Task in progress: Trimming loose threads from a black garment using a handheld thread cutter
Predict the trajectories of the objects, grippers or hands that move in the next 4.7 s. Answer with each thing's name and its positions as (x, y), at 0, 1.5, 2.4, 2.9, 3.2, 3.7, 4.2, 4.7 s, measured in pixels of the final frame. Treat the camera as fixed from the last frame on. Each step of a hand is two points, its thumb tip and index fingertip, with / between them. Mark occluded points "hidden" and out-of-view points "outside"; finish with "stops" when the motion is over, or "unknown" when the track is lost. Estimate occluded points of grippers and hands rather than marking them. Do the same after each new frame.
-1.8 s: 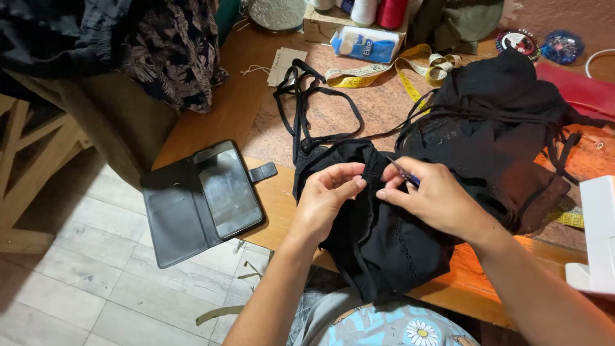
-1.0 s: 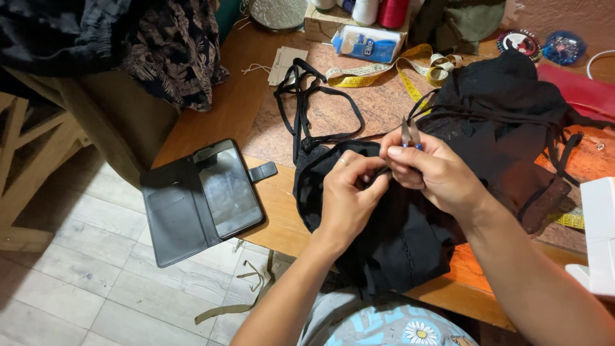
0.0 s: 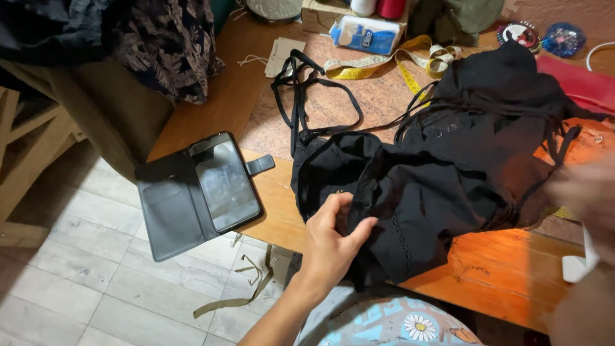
black lace-trimmed garment: (432, 168) (445, 173) (445, 167) (440, 167) (447, 169) (452, 175) (449, 171) (447, 169)
blue-handled thread cutter: hidden (432, 211) (445, 266) (585, 300) (489, 286) hidden hidden hidden
left hand: (374, 220)/(355, 204) (398, 235)/(399, 210) (402, 217)/(396, 208) (386, 212)/(385, 203) (385, 207)/(384, 198) (380, 205)/(375, 194) stops

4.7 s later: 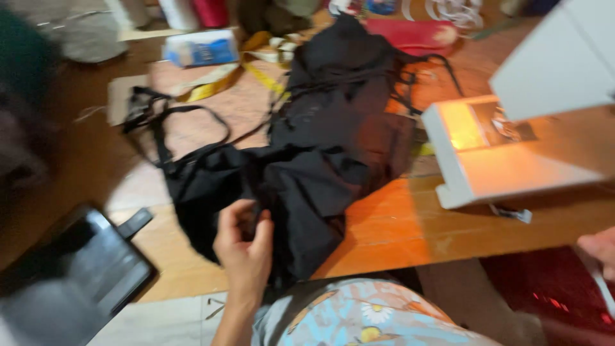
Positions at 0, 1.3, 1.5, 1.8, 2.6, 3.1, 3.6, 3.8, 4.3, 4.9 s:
black lace-trimmed garment: (307, 154) (300, 160) (305, 163) (303, 157) (302, 160) (308, 158) (279, 159) (285, 165) (289, 163) (295, 160)
blue-handled thread cutter: hidden (372, 145) (372, 146) (371, 157) (367, 165) (366, 162) (357, 215) (316, 262) (331, 282) (349, 143)
left hand: (264, 215)/(254, 206) (202, 196)/(201, 196) (203, 197)/(205, 191) (198, 198)/(202, 188) (190, 198)/(193, 187) (211, 210)/(202, 190) (183, 214)/(179, 211) (181, 239)/(178, 241) (237, 239)/(229, 254) (203, 225)/(182, 237)
right hand: (560, 267)/(557, 224) (357, 155)/(351, 159) (358, 157)/(353, 162) (351, 180)/(348, 164) (345, 196)/(343, 175) (338, 181)/(340, 169) (318, 214)/(326, 210) (293, 254)/(300, 250) (304, 279)/(305, 268) (316, 160)/(320, 138)

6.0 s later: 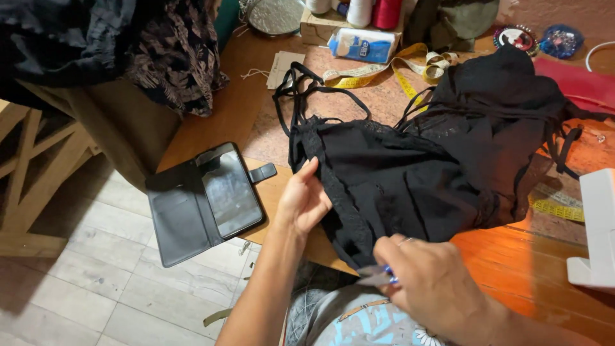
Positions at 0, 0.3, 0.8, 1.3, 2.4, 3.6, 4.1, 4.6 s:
blue-handled thread cutter: (382, 276) (365, 309) (406, 247) (406, 253) stops
left hand: (318, 161)/(337, 154) (321, 167)/(330, 165) (344, 202)/(325, 163) (322, 210)/(330, 173) (318, 211)/(325, 174) (320, 211)/(326, 173) (329, 207)/(328, 168) (331, 206)/(327, 168)
right hand: (378, 277)/(384, 264) (352, 314)/(334, 294) (383, 259)/(383, 229) (381, 256)/(385, 232) stops

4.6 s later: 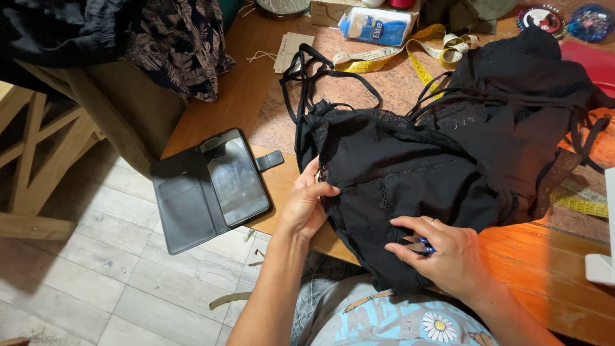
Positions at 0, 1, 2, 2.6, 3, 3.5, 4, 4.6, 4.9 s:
black lace-trimmed garment: (447, 154) (448, 153) (480, 157) (504, 166) stops
blue-handled thread cutter: (420, 244) (420, 244) outside outside stops
left hand: (338, 194)/(336, 154) (333, 188)/(334, 154) (395, 223)/(390, 217) (426, 244)/(410, 231) (417, 256)/(397, 245) (400, 251)/(389, 257) (412, 251)/(391, 259) stops
right hand: (390, 245)/(394, 224) (391, 245)/(394, 223) (607, 163)/(612, 160) outside outside outside outside outside outside

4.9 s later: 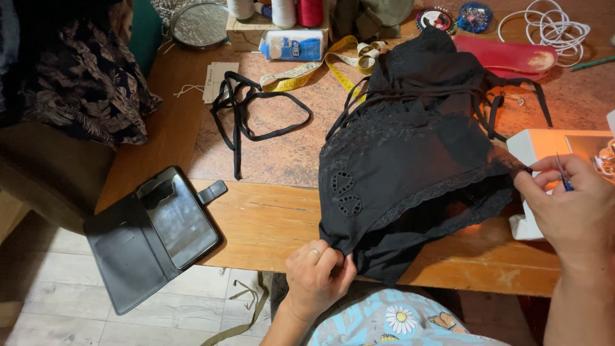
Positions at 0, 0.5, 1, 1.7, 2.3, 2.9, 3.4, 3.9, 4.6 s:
black lace-trimmed garment: (418, 159) (414, 157) (390, 172) (372, 143) (380, 154) (346, 132) (375, 125) (372, 172) (354, 162)
blue-handled thread cutter: (564, 178) (517, 179) (431, 71) (258, 125) (475, 178) (492, 79) (469, 57) (448, 37) (433, 71)
left hand: (352, 251)/(335, 266) (350, 250)/(334, 265) (341, 247)/(328, 262) (302, 247)/(291, 277) (309, 247)/(293, 250) (208, 182)/(208, 181) (263, 290)/(252, 290) (289, 188)/(267, 218) (288, 152)/(282, 166)
right hand: (530, 173)/(535, 170) (500, 170)/(496, 152) (406, 82)/(401, 69) (249, 138)/(237, 121) (438, 205)/(455, 171) (476, 73)/(474, 78) outside (428, 58)/(431, 63) (434, 91)/(424, 75)

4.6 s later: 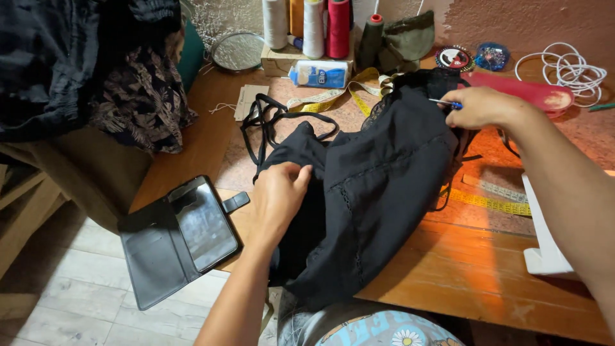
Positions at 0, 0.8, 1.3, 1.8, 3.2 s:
black lace-trimmed garment: (370, 183) (344, 183) (338, 117) outside (349, 195)
blue-handled thread cutter: (449, 104) (459, 88) outside hidden (512, 258)
left hand: (310, 168)/(302, 181) (259, 167)/(265, 171) (196, 53)/(210, 52) outside (227, 271)/(228, 271)
right hand: (449, 122)/(440, 107) (436, 107)/(451, 114) (464, 7)/(478, 4) unknown

